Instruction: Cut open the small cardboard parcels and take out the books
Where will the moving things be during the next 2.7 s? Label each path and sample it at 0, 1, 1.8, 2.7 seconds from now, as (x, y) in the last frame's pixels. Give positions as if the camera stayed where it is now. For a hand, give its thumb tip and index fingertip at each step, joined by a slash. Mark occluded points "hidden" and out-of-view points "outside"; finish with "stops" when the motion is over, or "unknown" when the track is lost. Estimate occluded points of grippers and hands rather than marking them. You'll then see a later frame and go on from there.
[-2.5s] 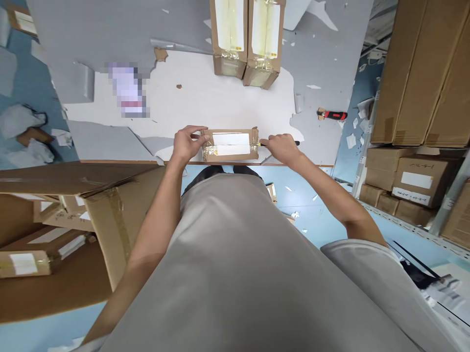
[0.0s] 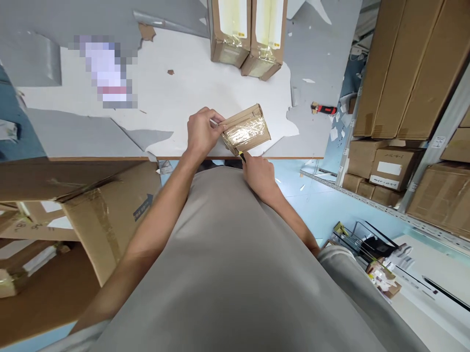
small taped cardboard parcel: (245, 130) (248, 133) (231, 126) (232, 126)
yellow and black utility knife: (242, 156) (277, 138) (268, 136) (259, 131)
left hand: (232, 122)/(223, 122) (231, 129)/(225, 114) (251, 134)/(254, 127) (254, 136)/(257, 131)
right hand: (247, 162)/(244, 160) (270, 139)/(268, 137) (263, 140)/(259, 128) (259, 142)/(256, 139)

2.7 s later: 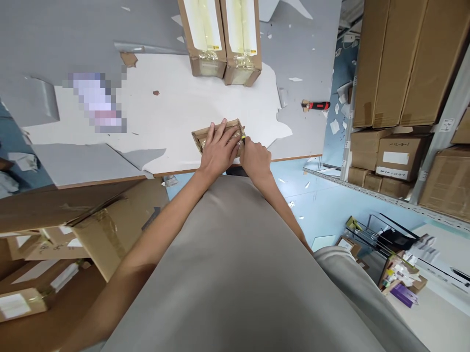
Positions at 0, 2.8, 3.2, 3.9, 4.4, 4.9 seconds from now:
small taped cardboard parcel: (217, 138) (216, 139) (187, 133) (183, 136) stops
yellow and black utility knife: (245, 140) (269, 140) stops
left hand: (241, 145)/(245, 139) (202, 152)/(199, 139) (178, 144)/(158, 112) (201, 143)/(197, 145) (206, 144)/(202, 146) (196, 142)/(192, 146)

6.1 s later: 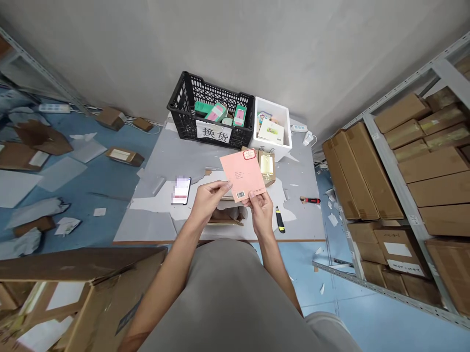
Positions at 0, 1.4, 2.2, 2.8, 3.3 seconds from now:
small pink picture book: (243, 175) (235, 193) (248, 208) (276, 122) (276, 122)
left hand: (235, 182)/(233, 189) (222, 195)/(221, 191) (250, 206)/(246, 202) (231, 173)/(224, 167) (209, 203)/(206, 206)
right hand: (249, 190)/(248, 189) (245, 199)/(244, 193) (263, 208)/(259, 211) (263, 187)/(261, 186) (236, 209)/(237, 202)

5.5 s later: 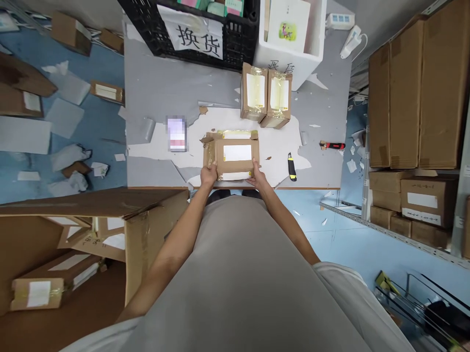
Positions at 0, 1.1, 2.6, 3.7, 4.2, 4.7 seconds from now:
small taped cardboard parcel: (233, 155) (238, 155) (252, 157) (243, 172) (292, 256) outside

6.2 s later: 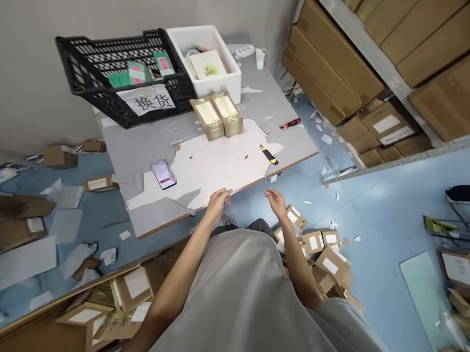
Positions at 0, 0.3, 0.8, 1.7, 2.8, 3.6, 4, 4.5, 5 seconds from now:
small taped cardboard parcel: (227, 112) (227, 112) (225, 111) hidden (226, 169) (221, 167) (222, 166) (222, 163) (221, 171)
left hand: (235, 190)/(222, 200) (210, 174)/(198, 190) (209, 146)/(199, 166) (207, 156)/(199, 172) (212, 188)/(211, 178) unknown
right hand: (265, 191)/(263, 191) (238, 167)/(242, 165) (219, 128)/(230, 117) unknown

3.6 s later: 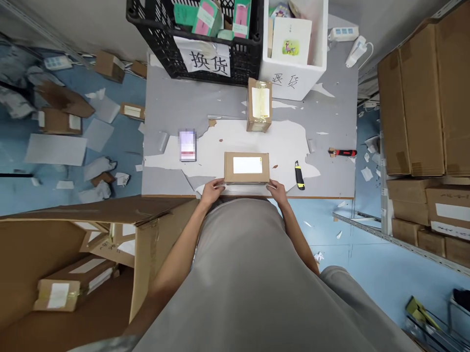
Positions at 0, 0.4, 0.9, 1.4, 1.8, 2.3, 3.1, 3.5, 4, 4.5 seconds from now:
small taped cardboard parcel: (247, 168) (249, 170) (250, 163) (245, 173) (256, 173) (250, 173) (243, 172) (247, 165) (246, 176) (246, 176)
right hand: (266, 184)/(264, 180) (272, 170)/(269, 168) (268, 179)/(267, 170) (263, 174)/(262, 174) (277, 176)/(275, 176) (269, 177)/(269, 174) (258, 177)/(259, 171) (268, 177)/(269, 174) (274, 164)/(273, 163) (267, 119)/(267, 118)

